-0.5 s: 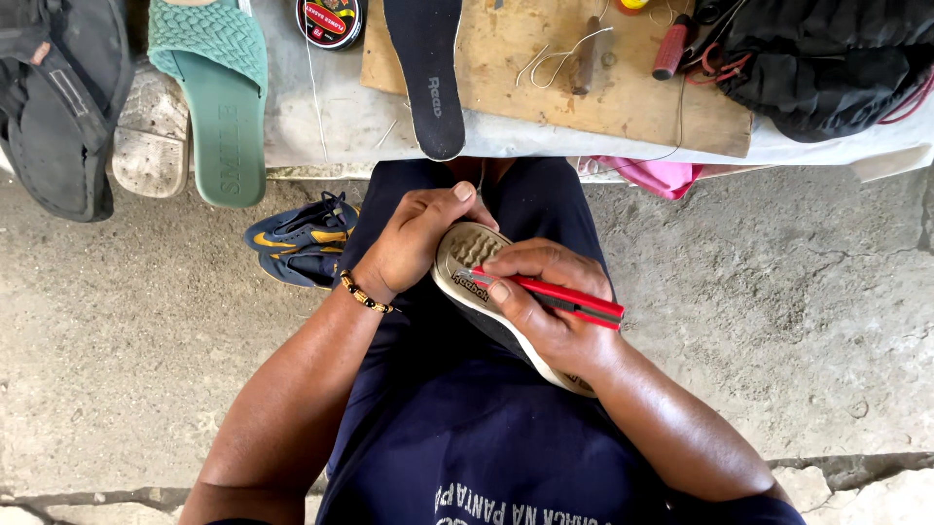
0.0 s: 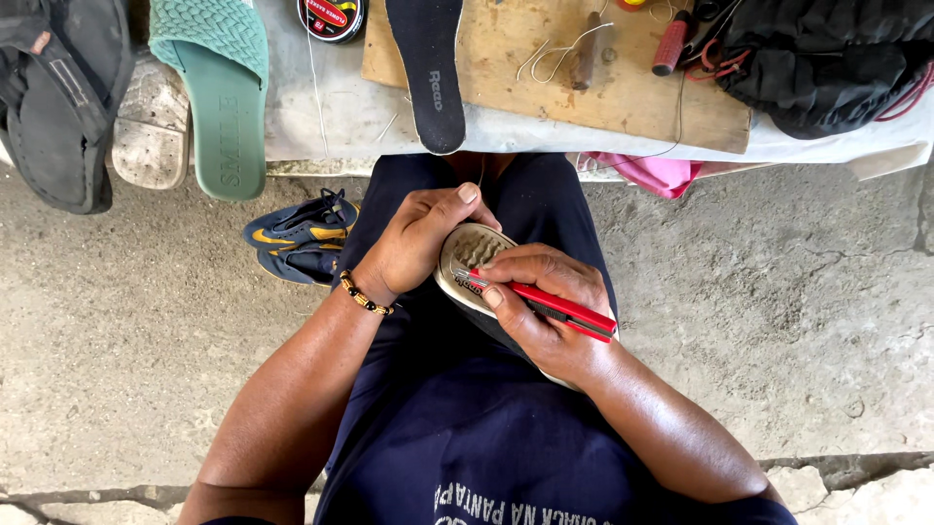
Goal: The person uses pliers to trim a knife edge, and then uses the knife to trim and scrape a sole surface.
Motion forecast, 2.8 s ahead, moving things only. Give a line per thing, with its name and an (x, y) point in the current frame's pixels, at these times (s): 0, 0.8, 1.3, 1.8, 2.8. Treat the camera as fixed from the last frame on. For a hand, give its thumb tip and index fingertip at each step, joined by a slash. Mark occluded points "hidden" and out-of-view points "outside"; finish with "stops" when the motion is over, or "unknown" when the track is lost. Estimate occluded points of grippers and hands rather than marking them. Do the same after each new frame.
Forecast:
red utility knife: (549, 305) (552, 311) (545, 324) (570, 309) (618, 164)
black sneaker with beige sole: (496, 303) (496, 309) (493, 308) (500, 311) (433, 284)
left hand: (482, 187)/(505, 223) (477, 191)/(500, 225) (476, 193)/(499, 229) (471, 190)/(493, 223) (407, 252)/(408, 243)
right hand: (490, 283)/(488, 275) (492, 297)/(490, 289) (482, 301)/(480, 291) (506, 305)/(503, 293) (572, 184)/(575, 176)

